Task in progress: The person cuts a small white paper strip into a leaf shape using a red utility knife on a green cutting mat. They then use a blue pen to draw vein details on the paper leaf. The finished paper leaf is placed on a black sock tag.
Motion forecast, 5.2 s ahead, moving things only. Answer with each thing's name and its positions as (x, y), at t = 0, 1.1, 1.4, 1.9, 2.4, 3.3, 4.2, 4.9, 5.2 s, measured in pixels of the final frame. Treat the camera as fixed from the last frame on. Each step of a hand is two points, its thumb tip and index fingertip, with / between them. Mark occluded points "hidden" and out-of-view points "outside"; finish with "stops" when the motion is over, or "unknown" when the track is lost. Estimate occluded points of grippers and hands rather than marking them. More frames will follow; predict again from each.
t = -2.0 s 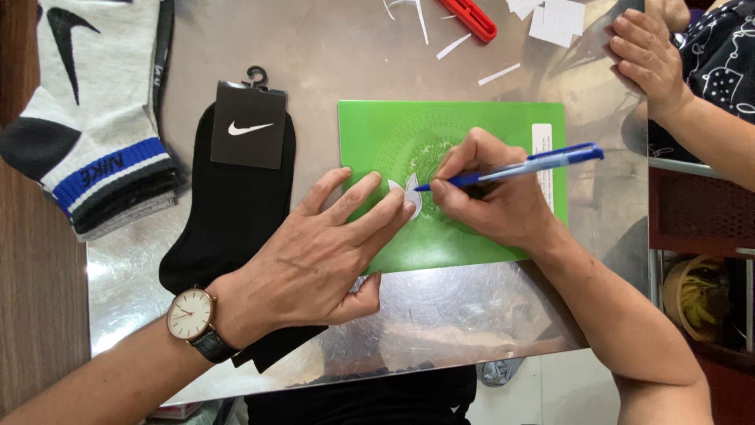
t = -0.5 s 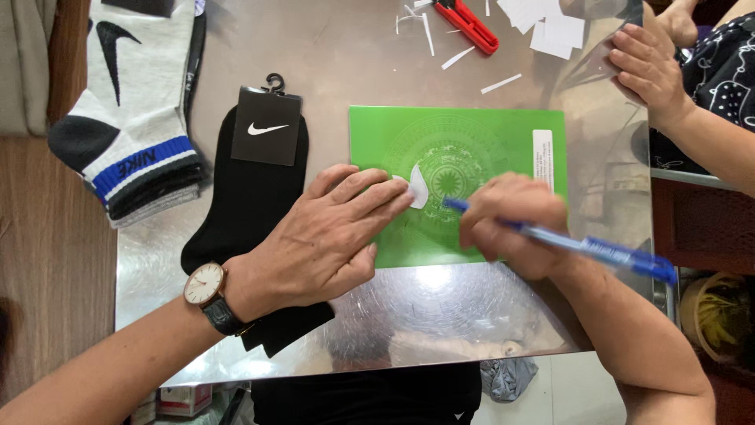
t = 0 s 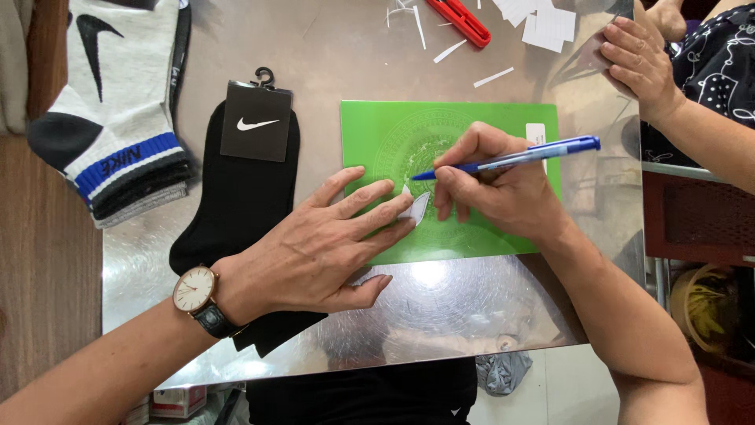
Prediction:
blue ballpoint pen: (507, 159) (497, 175) (497, 174) (494, 171) (495, 172) (491, 172) (489, 179) (483, 186) (482, 186)
right hand: (446, 175)/(447, 171) (432, 190)/(450, 180) (433, 186)/(450, 178) (431, 177)/(449, 173) (432, 179)/(449, 173) (428, 177)/(449, 171) (426, 186)/(446, 180) (422, 200)/(440, 192) (422, 206)/(440, 198)

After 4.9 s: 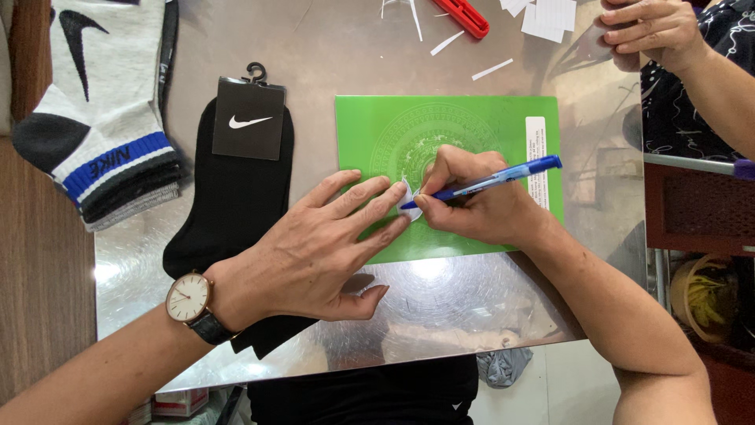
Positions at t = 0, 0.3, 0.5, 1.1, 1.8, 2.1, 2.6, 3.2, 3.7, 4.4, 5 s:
blue ballpoint pen: (483, 184) (481, 184) (482, 184) (496, 171) (488, 189) (497, 177) (484, 193) (483, 189) (487, 181) (490, 184) (484, 194)
left hand: (378, 288)/(399, 218) (373, 291)/(400, 220) (356, 286)/(386, 228) (357, 269)/(396, 215) (359, 270)/(394, 216) (359, 272)/(394, 218) (361, 280)/(395, 221) (363, 284)/(391, 224) (364, 284)/(394, 223) (363, 284)/(393, 224) (370, 278)/(392, 219)
right hand: (420, 199)/(439, 191) (420, 205)/(438, 197) (420, 208)/(439, 200) (436, 201)/(450, 189) (425, 211)/(445, 201) (430, 191)/(449, 183) (420, 211)/(440, 199) (420, 201)/(440, 191) (424, 189)/(445, 181) (425, 209)/(446, 199) (421, 213)/(445, 204)

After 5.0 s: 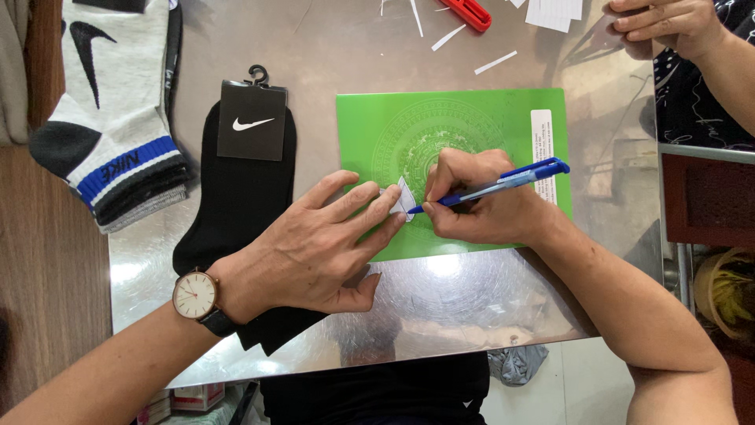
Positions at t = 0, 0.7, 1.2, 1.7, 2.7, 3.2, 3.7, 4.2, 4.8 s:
right hand: (424, 208)/(448, 198) (423, 199)/(442, 189) (427, 183)/(446, 174) (423, 209)/(446, 199) (427, 188)/(447, 180) (429, 209)/(449, 199) (423, 207)/(446, 197) (424, 199)/(444, 191) (425, 197)/(445, 189)

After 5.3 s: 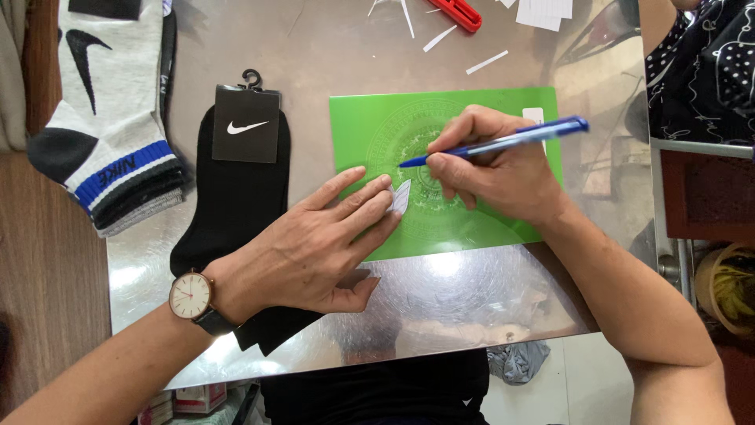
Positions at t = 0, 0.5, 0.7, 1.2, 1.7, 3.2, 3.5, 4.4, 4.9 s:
blue ballpoint pen: (494, 144) (482, 173) (479, 175) (480, 166) (483, 176) (481, 178) (485, 186) (474, 183) (477, 186)
left hand: (369, 277)/(392, 213) (368, 276)/(390, 217) (366, 278)/(390, 217) (370, 280)/(386, 219) (374, 280)/(383, 214) (376, 281)/(375, 219) stops
right hand: (437, 160)/(443, 154) (422, 194)/(441, 186) (420, 197)/(440, 187) (420, 179)/(438, 172) (422, 200)/(440, 190) (420, 188)/(440, 179) (422, 208)/(442, 199) (414, 198)/(432, 190) (416, 208)/(435, 198)

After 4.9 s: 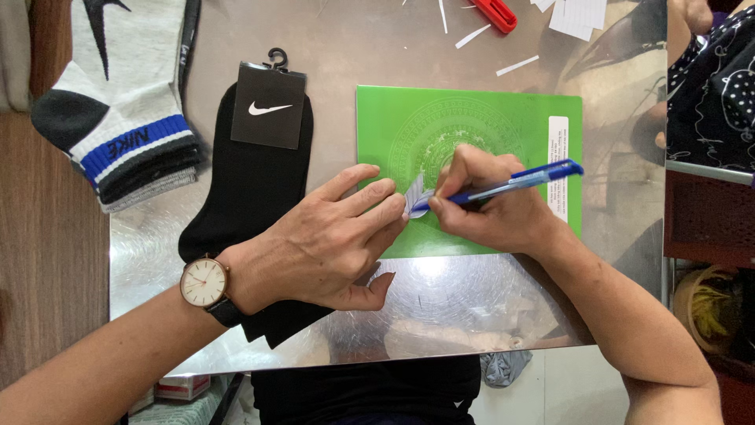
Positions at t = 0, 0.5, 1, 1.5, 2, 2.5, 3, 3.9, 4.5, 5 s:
blue ballpoint pen: (498, 188) (510, 189) (497, 201) (498, 190) (492, 203) (497, 192) (495, 190) (493, 199) (496, 192) (496, 193)
right hand: (434, 206)/(454, 197) (444, 199)/(463, 188) (434, 210)/(454, 200) (437, 189)/(458, 182) (432, 207)/(449, 196) (434, 189)/(455, 181) (433, 191)/(453, 183) (430, 210)/(451, 200) (434, 193)/(453, 186) (433, 198)/(452, 191)

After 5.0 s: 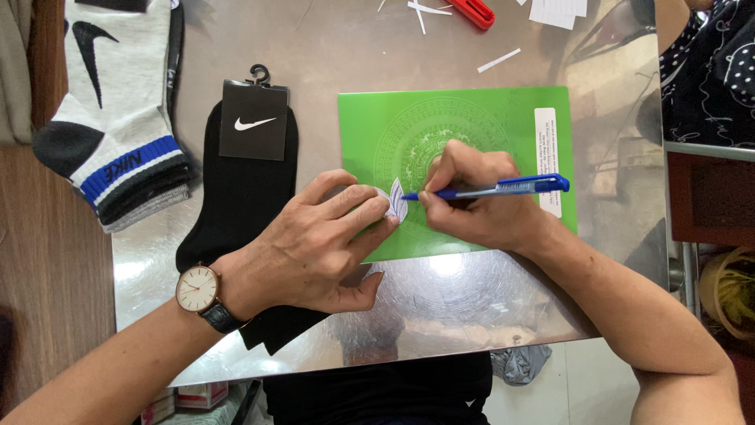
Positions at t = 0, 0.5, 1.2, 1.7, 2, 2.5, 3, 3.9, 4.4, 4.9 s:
blue ballpoint pen: (486, 190) (486, 194) (486, 189) (483, 199) (487, 193) (493, 162) (487, 188) (486, 180) (491, 189) (483, 188)
right hand: (424, 198)/(442, 191) (424, 213)/(444, 204) (424, 198)/(444, 190) (421, 217)/(442, 203) (427, 202)/(446, 195) (438, 183)/(442, 177) (428, 205)/(445, 198) (427, 195)/(445, 187) (427, 201)/(445, 194) (424, 204)/(441, 196)

